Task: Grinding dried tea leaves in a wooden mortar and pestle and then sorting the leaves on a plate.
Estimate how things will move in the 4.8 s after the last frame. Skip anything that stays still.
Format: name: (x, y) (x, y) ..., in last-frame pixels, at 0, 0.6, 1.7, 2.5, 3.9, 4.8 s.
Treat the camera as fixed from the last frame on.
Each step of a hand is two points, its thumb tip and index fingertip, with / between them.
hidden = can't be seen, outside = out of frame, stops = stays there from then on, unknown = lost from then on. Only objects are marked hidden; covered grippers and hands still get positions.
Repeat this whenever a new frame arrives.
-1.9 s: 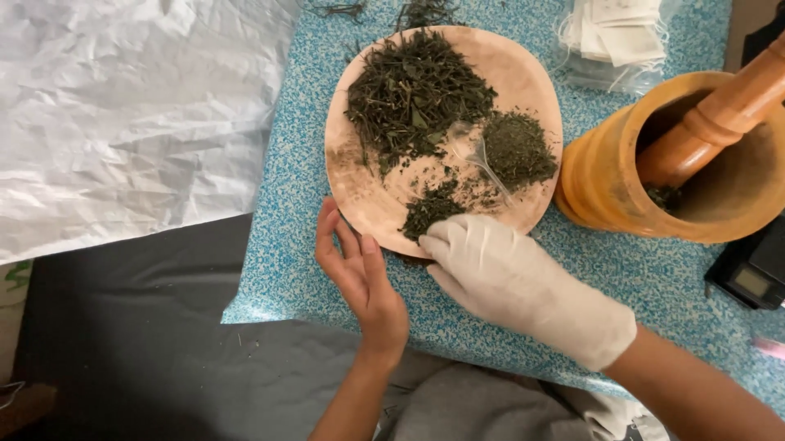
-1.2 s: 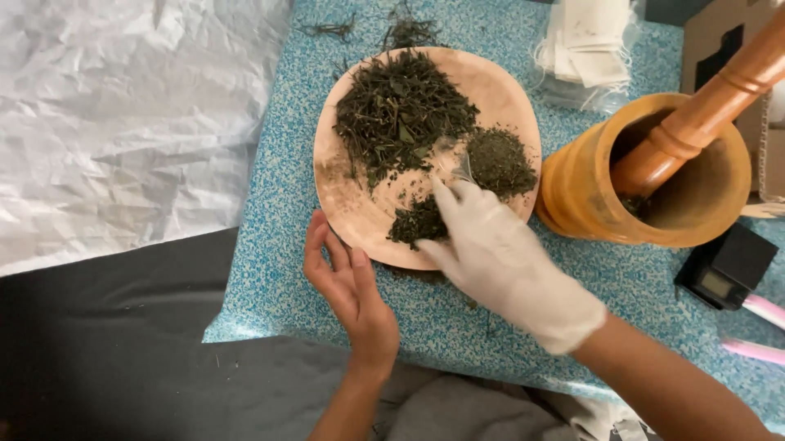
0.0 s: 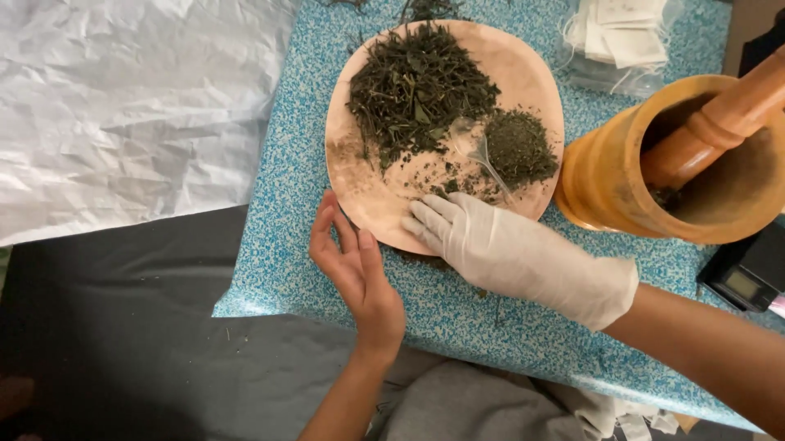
bunch of crushed tea leaves: (444, 202) (449, 203) (461, 213) (442, 210) (441, 228) (442, 226)
right hand: (449, 236)/(406, 217) (438, 237)/(417, 216) (718, 184)/(723, 139) (460, 214)/(461, 206) (445, 219)/(426, 215) (438, 240)/(431, 211)

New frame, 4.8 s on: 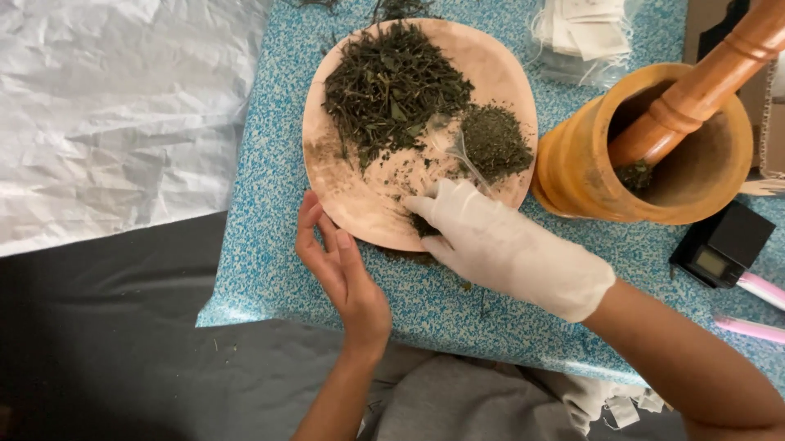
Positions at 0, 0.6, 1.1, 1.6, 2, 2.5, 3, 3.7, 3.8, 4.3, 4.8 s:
wooden mortar: (646, 147) (646, 147) (646, 147) (646, 147) (646, 147) (682, 167) (697, 189) (713, 186) (701, 193) (722, 196) (723, 201)
wooden pestle: (699, 91) (699, 91) (699, 91) (699, 91) (699, 91) (767, 80) outside outside outside (777, 227) outside
bunch of crushed tea leaves: (423, 223) (418, 222) (413, 221) (680, 175) (666, 181) hidden hidden hidden hidden hidden hidden
left hand: (341, 235)/(318, 208) (340, 235)/(318, 207) (340, 238)/(315, 209) (351, 246)/(322, 219) (511, 241)/(496, 202) (709, 241)/(631, 88) (679, 257)/(684, 125) (694, 248)/(682, 132) (691, 255)/(675, 135) (706, 256)/(707, 129) (694, 269)/(690, 124)
right hand: (420, 237)/(412, 209) (434, 217)/(434, 222) (397, 212)/(387, 211) (683, 182)/(702, 157) (756, 132)/(736, 106) (764, 68)/outside outside outside outside outside outside

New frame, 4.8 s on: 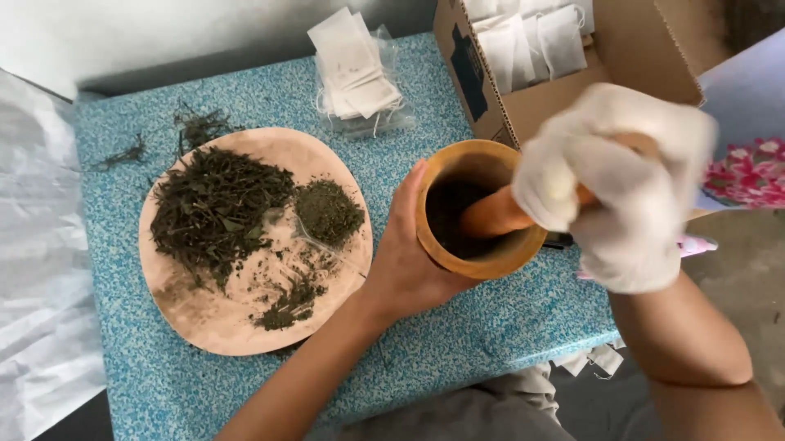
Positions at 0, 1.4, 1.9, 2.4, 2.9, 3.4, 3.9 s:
wooden mortar: (481, 209) (472, 185) (474, 216) (536, 235) (536, 235) (512, 242) (477, 244)
wooden pestle: (552, 196) hidden (543, 222) (582, 189) (589, 211) (540, 186) (526, 213)
left hand: (495, 268)/(430, 159) (466, 262)/(424, 183) (484, 251)/(438, 180) (147, 318)/(121, 227) (528, 242)/(508, 142) (550, 292)/(479, 162) (535, 260)/(486, 192)

